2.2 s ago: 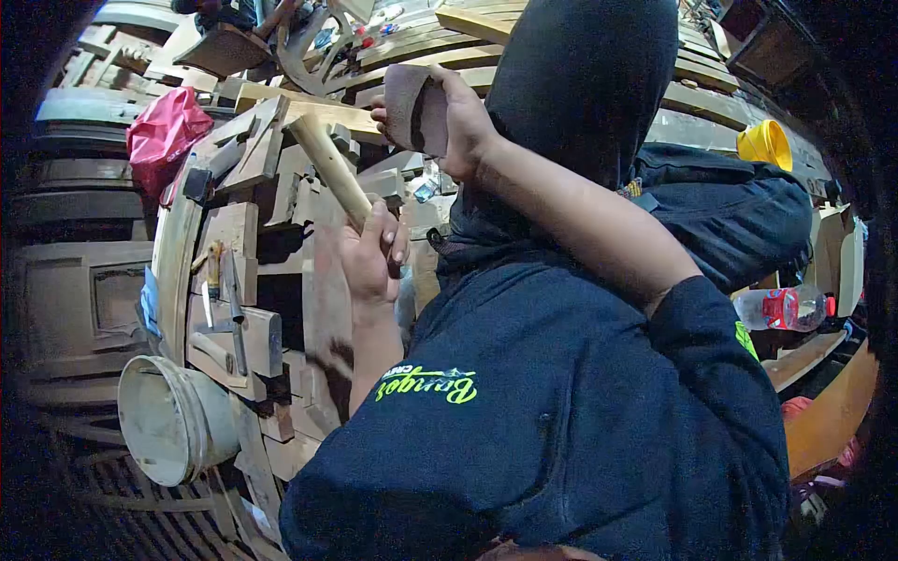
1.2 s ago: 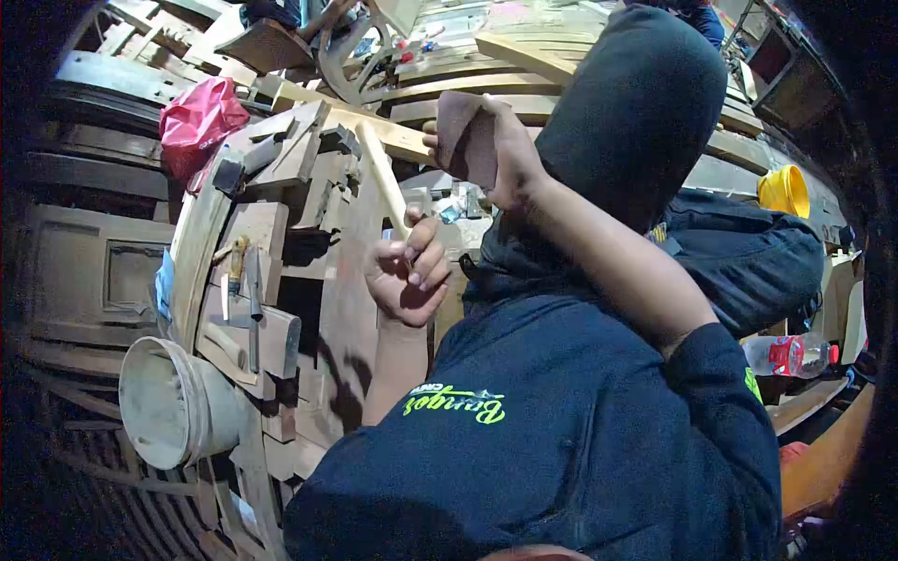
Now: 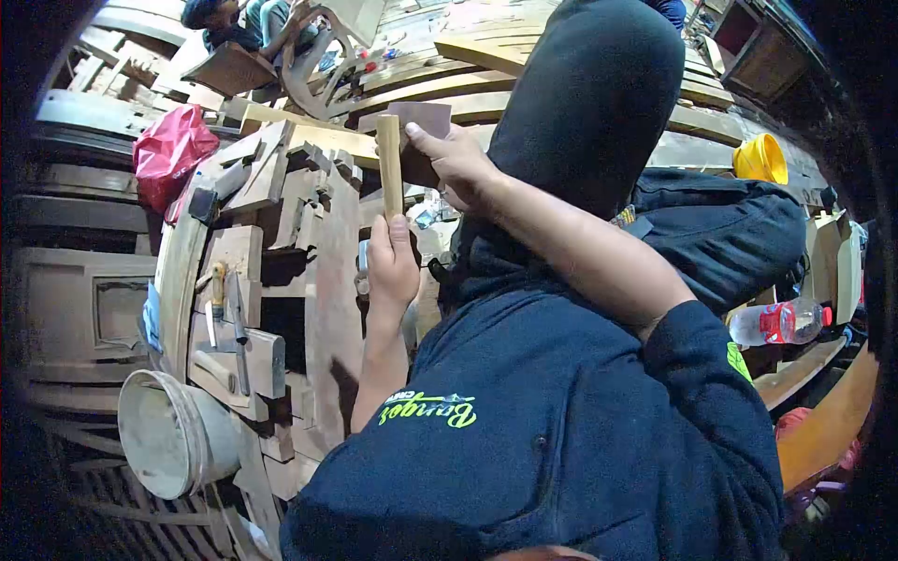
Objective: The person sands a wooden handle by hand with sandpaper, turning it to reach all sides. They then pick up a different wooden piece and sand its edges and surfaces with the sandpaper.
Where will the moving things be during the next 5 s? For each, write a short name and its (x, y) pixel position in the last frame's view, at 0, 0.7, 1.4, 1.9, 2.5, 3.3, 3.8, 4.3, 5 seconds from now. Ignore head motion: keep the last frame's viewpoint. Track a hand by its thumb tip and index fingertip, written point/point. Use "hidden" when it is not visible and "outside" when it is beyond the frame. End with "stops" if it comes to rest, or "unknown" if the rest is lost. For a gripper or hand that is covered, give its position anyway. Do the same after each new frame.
light wooden handle: (391, 171) (380, 162) (379, 171) (379, 178) (380, 174) (384, 173) (387, 171) (372, 165) (374, 166)
folded brown sandpaper: (420, 136) (408, 158) (407, 158) (404, 152) (403, 149) (410, 145) (414, 145) (401, 151) (401, 152)
left hand: (397, 214)/(399, 230) (388, 205)/(389, 219) (390, 213)/(395, 233) (370, 216)/(403, 217) (380, 213)/(398, 225) (396, 215)/(393, 213) (397, 210)/(390, 207) (386, 204)/(382, 203) (389, 206)/(384, 202)
right hand: (405, 122)/(396, 132) (400, 134)/(385, 149) (399, 130)/(382, 145) (396, 138)/(393, 155) (392, 140)/(390, 154) (405, 126)/(396, 143) (403, 132)/(403, 149) (396, 139)/(394, 153) (396, 138)/(393, 154)

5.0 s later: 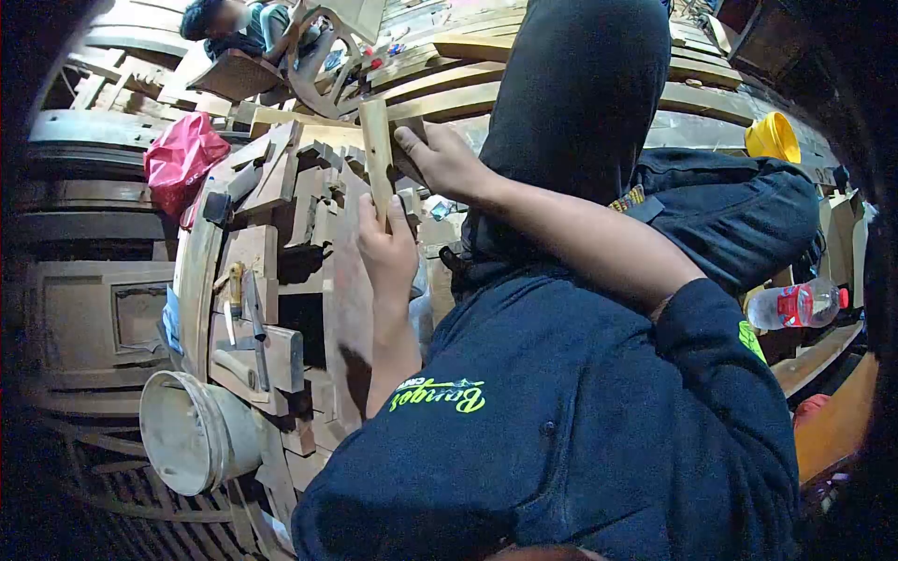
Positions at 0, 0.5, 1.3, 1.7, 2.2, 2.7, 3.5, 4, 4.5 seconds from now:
light wooden handle: (379, 160) (390, 163) (383, 166) (378, 171) (375, 165) (379, 165) (382, 166) (367, 159) (404, 166)
folded brown sandpaper: (406, 144) (418, 138) (413, 143) (407, 144) (404, 149) (406, 148) (413, 147) (401, 147) (427, 135)
left hand: (396, 198)/(392, 194) (402, 196)/(395, 195) (397, 202)/(387, 201) (397, 205)/(391, 205) (396, 200)/(392, 201) (397, 201)/(396, 207) (399, 202)/(392, 201) (390, 194)/(383, 194) (414, 203)/(405, 201)
right hand: (400, 131)/(398, 146) (408, 115)/(399, 138) (405, 122)/(397, 145) (401, 121)/(393, 144) (398, 129)/(392, 147) (399, 123)/(392, 146) (405, 118)/(394, 142) (398, 119)/(390, 137) (430, 95)/(396, 118)

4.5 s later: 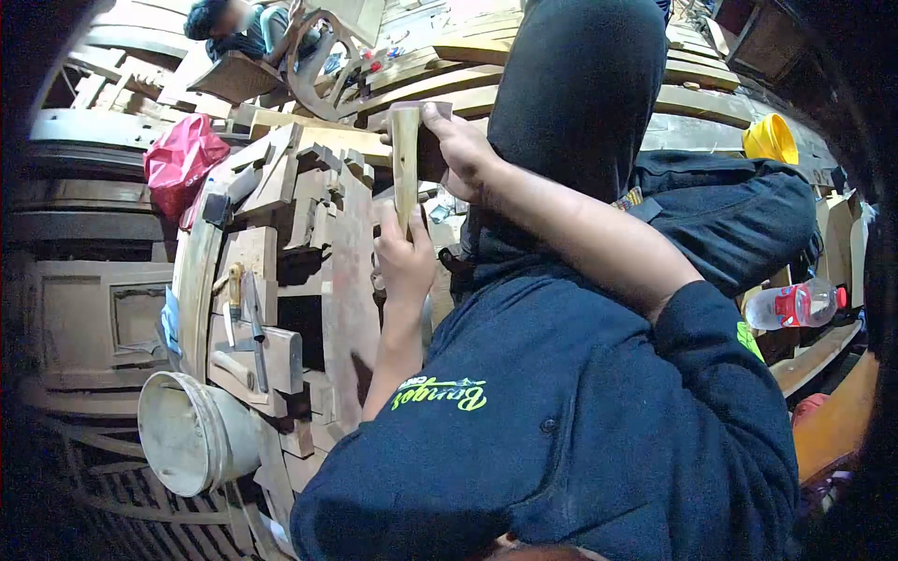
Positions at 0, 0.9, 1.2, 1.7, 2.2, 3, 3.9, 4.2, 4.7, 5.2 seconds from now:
light wooden handle: (404, 168) (420, 177) (419, 183) (426, 187) (420, 187) (431, 208) (434, 209) (422, 205) (411, 205) (435, 209)
folded brown sandpaper: (427, 137) (434, 125) stops
left hand: (414, 205)/(405, 202) (428, 213)/(415, 210) (427, 222)/(417, 216) (433, 229)/(424, 226) (426, 230)/(416, 223) (434, 250)/(427, 251) (433, 253)/(428, 242) (428, 249)/(418, 243) (423, 250)/(417, 238) (429, 257)/(427, 248)
right hand: (430, 98)/(397, 120) (447, 90)/(406, 103) (452, 83)/(403, 110) (465, 78)/(402, 106) (463, 80)/(401, 109) (460, 82)/(404, 104) (453, 80)/(404, 100) stops

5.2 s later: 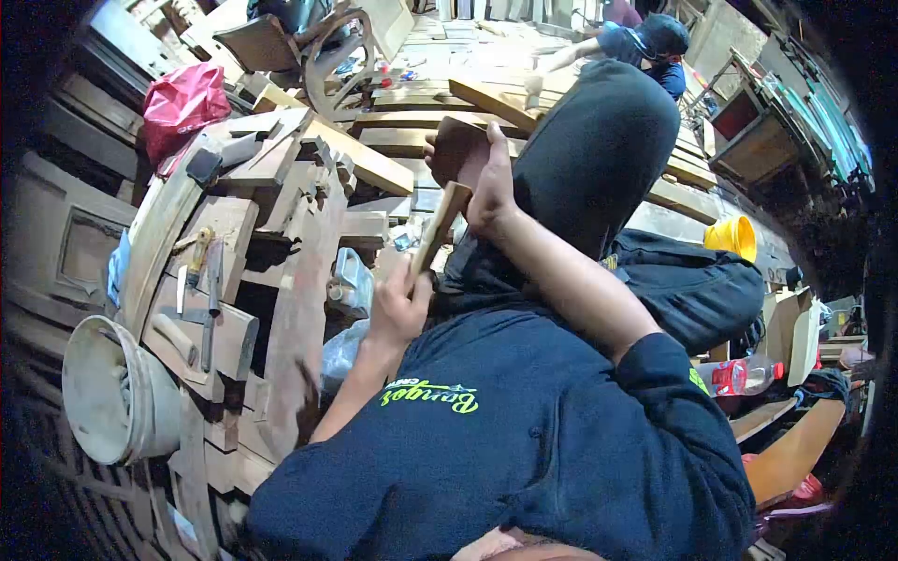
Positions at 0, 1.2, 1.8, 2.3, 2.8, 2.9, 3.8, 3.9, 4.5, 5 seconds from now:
light wooden handle: (438, 231) (436, 232) (425, 207) (436, 212) (440, 218) (420, 207) (424, 193) (440, 202) (436, 197) (444, 194)
left hand: (420, 274)/(419, 266) (419, 272)/(417, 258) (413, 251)/(407, 239) (420, 252)/(413, 244) (424, 256)/(420, 248) (416, 250)/(412, 239) (413, 233)/(408, 227) (418, 235)/(412, 228) (419, 232)/(413, 223) (426, 228)/(416, 225)

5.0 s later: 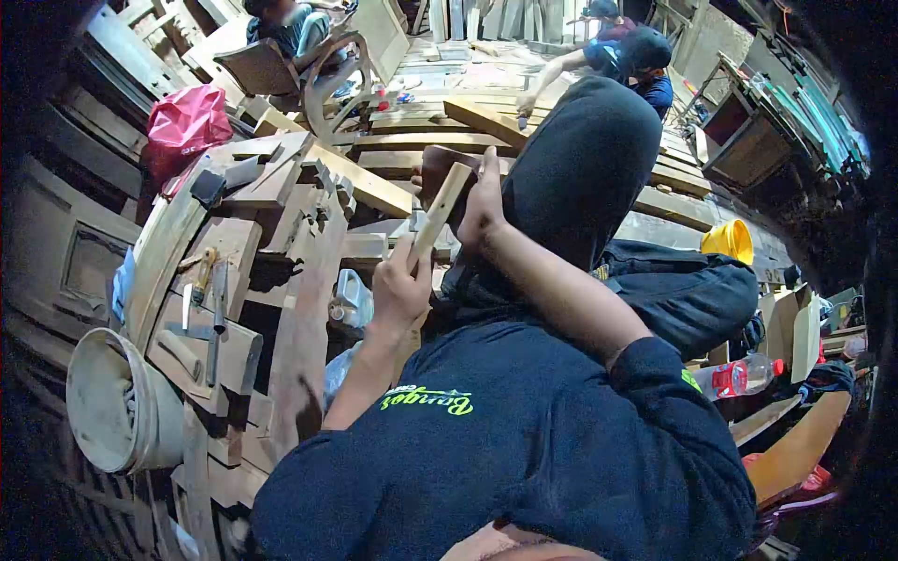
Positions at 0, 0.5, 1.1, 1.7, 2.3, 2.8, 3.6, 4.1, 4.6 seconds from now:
light wooden handle: (438, 213) (425, 205) (432, 212) (419, 220) (433, 229) (427, 235) (426, 240) (432, 243) (433, 244)
left hand: (422, 246)/(413, 243) (422, 241)/(412, 237) (420, 245)/(409, 238) (418, 259)/(411, 251) (419, 264)/(414, 254) (414, 275)/(409, 260) (417, 277)/(411, 266) (422, 279)/(415, 267) (422, 283)/(417, 271)
right hand: (491, 145)/(429, 152) (493, 153)/(427, 156) (471, 153)/(425, 155) stops

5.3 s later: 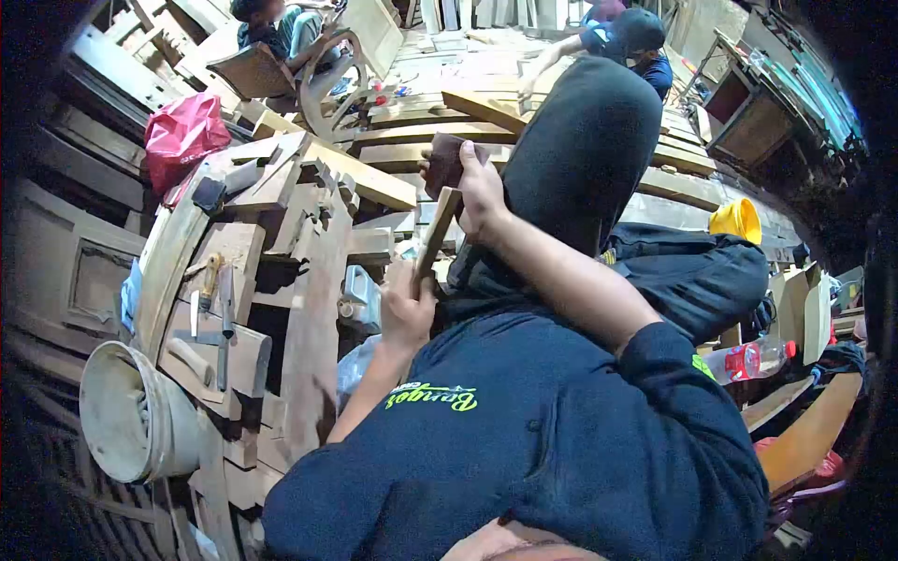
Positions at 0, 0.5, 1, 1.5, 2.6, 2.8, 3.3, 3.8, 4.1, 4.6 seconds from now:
light wooden handle: (434, 238) (429, 239) (423, 239) (410, 237) (360, 223) (411, 227) (402, 222) (361, 229) (380, 230) (369, 225)
left hand: (425, 278)/(420, 264) (423, 275)/(415, 263) (414, 275)/(407, 265) (406, 278)/(399, 265) (379, 262)/(374, 260) (406, 265)/(395, 256) (405, 262)/(395, 251) (382, 262)/(378, 256) (395, 266)/(388, 265) (394, 265)/(386, 254)
right hand: (468, 139)/(436, 146) (466, 143)/(436, 147) (468, 141)/(440, 143) (474, 138)/(438, 138) (456, 139)/(442, 140) (449, 137)/(429, 141) (449, 136)/(426, 141) (448, 143)/(430, 144) (451, 142)/(432, 139) (458, 138)/(436, 137)

